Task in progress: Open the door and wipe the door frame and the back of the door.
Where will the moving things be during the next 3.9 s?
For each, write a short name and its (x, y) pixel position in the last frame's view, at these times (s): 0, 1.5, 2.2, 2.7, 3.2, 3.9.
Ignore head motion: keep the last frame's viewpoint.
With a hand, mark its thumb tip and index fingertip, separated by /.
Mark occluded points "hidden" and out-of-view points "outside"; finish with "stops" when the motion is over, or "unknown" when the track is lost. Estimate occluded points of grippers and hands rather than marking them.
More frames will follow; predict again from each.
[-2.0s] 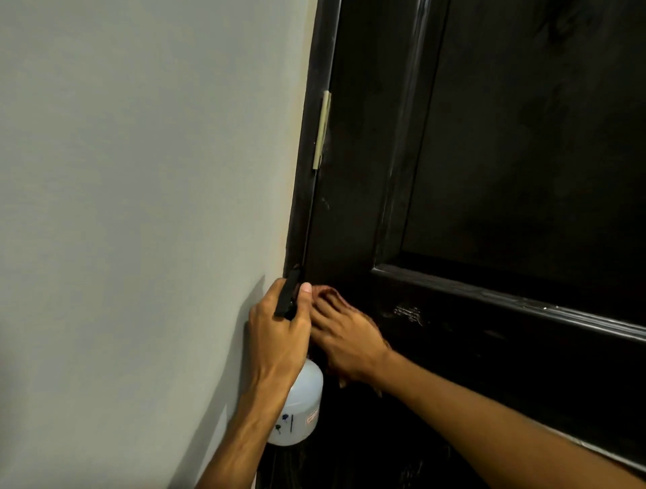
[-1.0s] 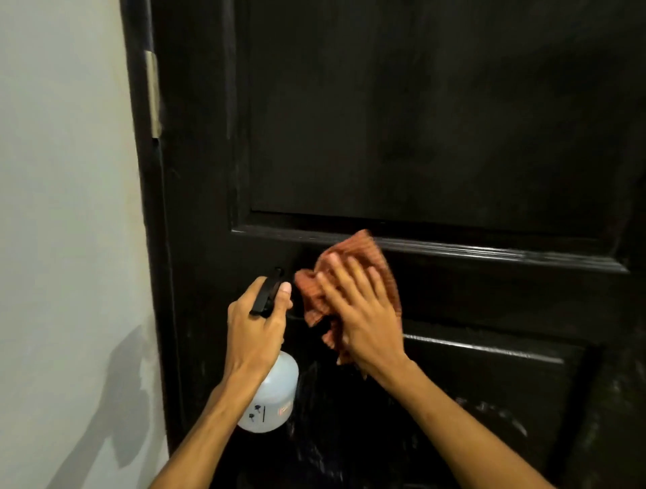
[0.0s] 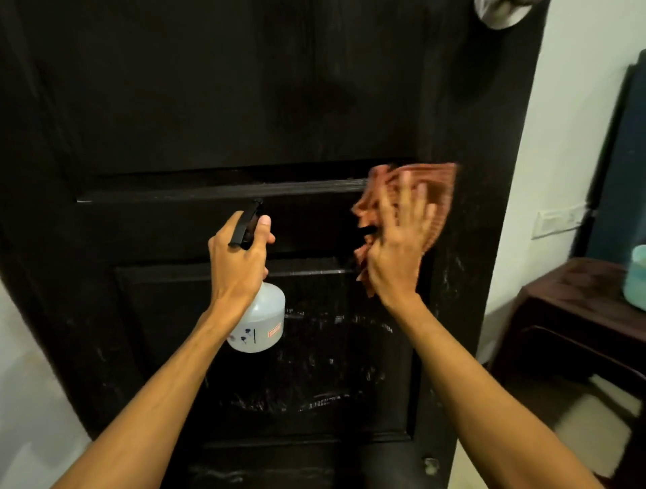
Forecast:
translucent spray bottle with black trigger: (258, 307) (241, 300) (182, 299) (61, 316) (44, 319) (41, 301)
orange checked cloth: (404, 212) (349, 194) (266, 198) (130, 202) (101, 207) (72, 112)
left hand: (263, 216)/(266, 225) (246, 206)/(253, 218) (188, 204)/(194, 218) (45, 219)/(57, 232) (21, 222)/(36, 234) (12, 200)/(32, 214)
right hand: (379, 223)/(390, 179) (349, 194)/(352, 165) (256, 213)/(246, 166) (128, 201)/(115, 186) (93, 212)/(81, 200) (65, 128)/(49, 94)

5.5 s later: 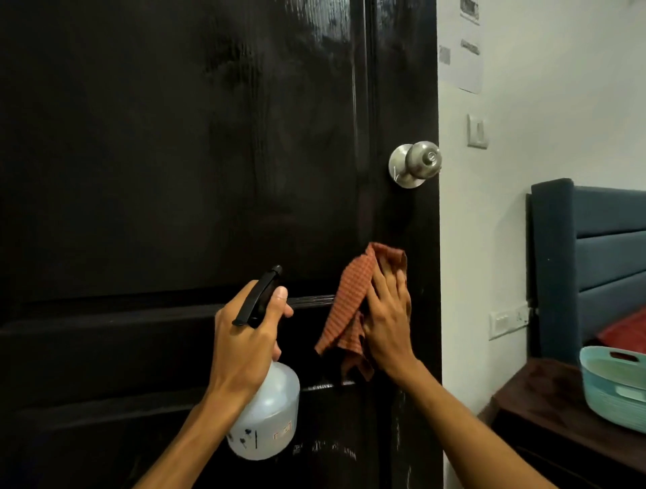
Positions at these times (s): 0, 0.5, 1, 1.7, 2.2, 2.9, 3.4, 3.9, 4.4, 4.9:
translucent spray bottle with black trigger: (265, 395) (241, 440) outside outside outside outside outside outside outside outside
orange checked cloth: (360, 302) (369, 328) (312, 372) (71, 457) outside outside outside (317, 479) (275, 471) (317, 453)
left hand: (281, 288)/(287, 308) (259, 325)/(265, 340) (145, 428)/(150, 446) outside outside outside outside outside outside outside
right hand: (356, 300)/(365, 263) (364, 328)/(384, 300) (258, 403)/(295, 368) (77, 466)/(48, 428) outside outside outside (323, 478)/(329, 453) outside/(250, 467) outside/(317, 442)

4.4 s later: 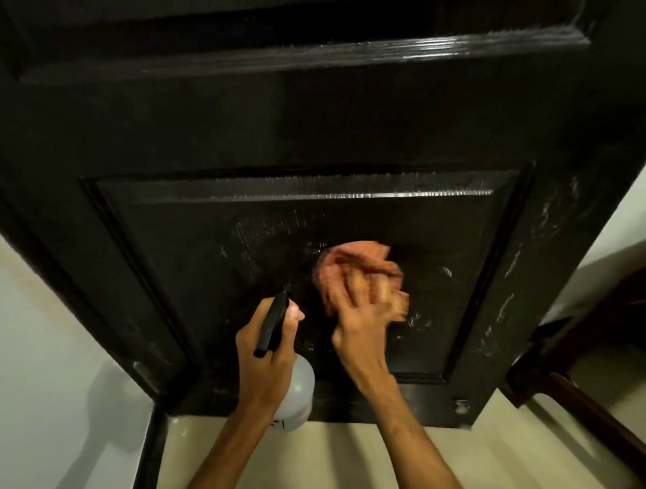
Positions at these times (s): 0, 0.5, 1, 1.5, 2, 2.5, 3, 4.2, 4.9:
translucent spray bottle with black trigger: (297, 383) (330, 374) (378, 381) (426, 369) (465, 387) (360, 370) (270, 370) (148, 435) (142, 452)
orange checked cloth: (359, 274) (408, 266) (482, 265) (527, 232) (558, 248) (436, 223) (335, 235) (161, 303) (188, 378)
left hand: (290, 309)/(299, 312) (325, 294)/(332, 302) (380, 297)/(387, 306) (431, 287)/(436, 297) (478, 297)/(475, 313) (356, 287)/(362, 295) (259, 288)/(271, 296) (135, 376)/(142, 370) (130, 405)/(131, 399)
right hand: (342, 317)/(334, 267) (402, 299)/(411, 256) (442, 292)/(457, 273) (482, 264)/(500, 242) (516, 279)/(542, 251) (402, 270)/(403, 257) (327, 274)/(323, 248) (174, 316)/(155, 299) (195, 397)/(174, 387)

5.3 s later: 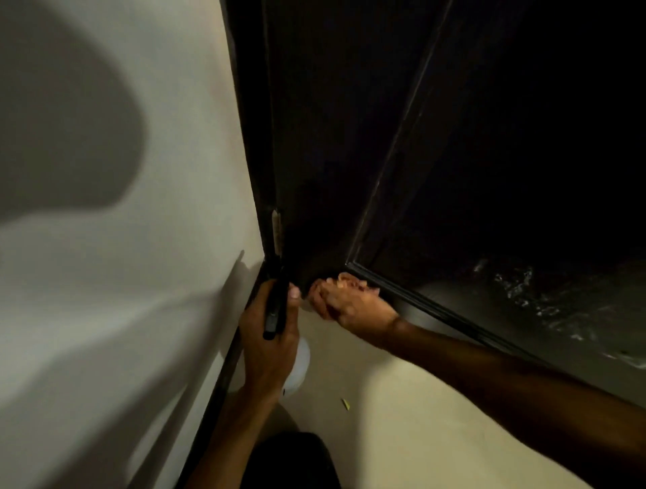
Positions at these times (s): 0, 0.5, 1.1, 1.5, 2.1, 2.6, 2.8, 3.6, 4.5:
translucent spray bottle with black trigger: (298, 360) (321, 374) (372, 400) (423, 418) (503, 464) outside outside outside (532, 470)
orange checked cloth: (338, 290) (333, 275) (423, 333) (516, 307) (533, 238) (639, 359) outside outside (580, 261)
left hand: (295, 293)/(296, 284) (322, 304)/(320, 291) (375, 321)/(382, 319) (435, 338)/(430, 328) (534, 365)/(493, 332) outside/(643, 413) outside outside (563, 332)/(546, 326)
right hand: (336, 305)/(322, 288) (358, 300)/(340, 280) (428, 349)/(402, 326) (531, 329)/(505, 291) (545, 292)/(529, 244) (612, 399)/(616, 360) outside outside (528, 314)/(547, 276)

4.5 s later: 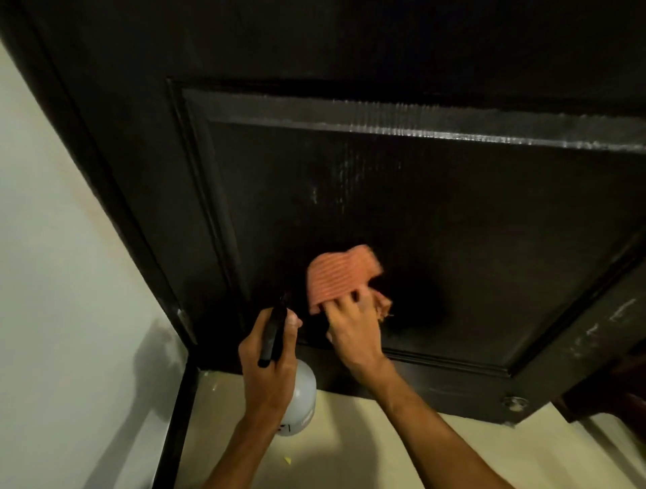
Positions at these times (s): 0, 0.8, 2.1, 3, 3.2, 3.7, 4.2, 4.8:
translucent spray bottle with black trigger: (300, 390) (281, 365) (527, 399) (549, 408) (551, 409) (532, 410) (485, 418) (401, 439)
orange checked cloth: (345, 278) (366, 158) outside (642, 274) (602, 347) (586, 322) (533, 325) (470, 362)
left hand: (288, 315)/(297, 317) (265, 286)/(276, 288) (532, 312)/(536, 323) (566, 332)/(558, 339) (570, 335)/(559, 342) (545, 334)/(536, 342) (495, 345)/(485, 350) (412, 369)/(406, 377)
right hand: (337, 318)/(331, 293) (344, 223)/(336, 185) (570, 293)/(586, 282) (577, 300)/(595, 285) (559, 356)/(561, 348) (532, 343)/(548, 334) (495, 347)/(512, 341) (460, 369)/(475, 363)

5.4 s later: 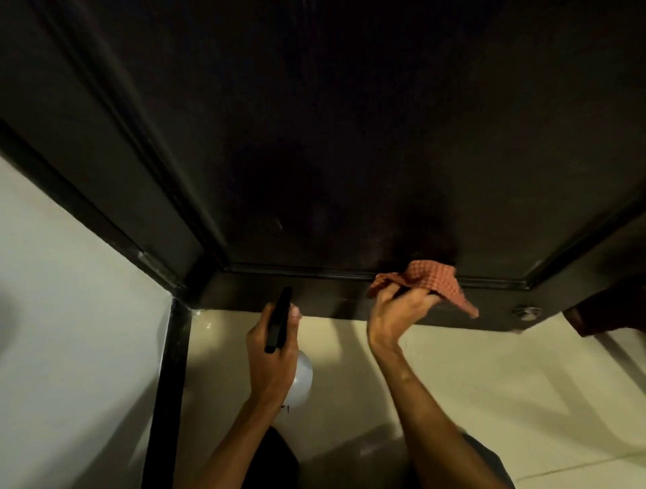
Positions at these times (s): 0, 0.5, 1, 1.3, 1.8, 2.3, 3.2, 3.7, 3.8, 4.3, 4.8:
translucent spray bottle with black trigger: (299, 373) (254, 371) (241, 377) (284, 378) (317, 375) (348, 370) (403, 380) (438, 375) (441, 374) (454, 373) (451, 388)
orange checked cloth: (426, 281) (388, 248) (280, 271) (392, 291) (366, 311) (384, 313) (426, 312) (488, 318) (480, 327) (548, 302) (518, 298)
left hand: (293, 312)/(295, 310) (247, 308)/(251, 310) (235, 323)/(236, 322) (272, 318)/(280, 317) (318, 317)/(318, 313) (351, 311)/(351, 311) (411, 320)/(406, 320) (451, 319)/(442, 316) (454, 321)/(445, 318) (465, 316)/(458, 318) (480, 323)/(469, 328)
right hand: (398, 286)/(419, 284) (344, 263)/(350, 256) (292, 296)/(269, 277) (384, 316)/(390, 291) (371, 315)/(380, 303) (379, 316)/(386, 305) (448, 314)/(450, 302) (466, 324)/(510, 327) (490, 320)/(494, 317) (519, 307)/(546, 294) (516, 305)/(540, 288)

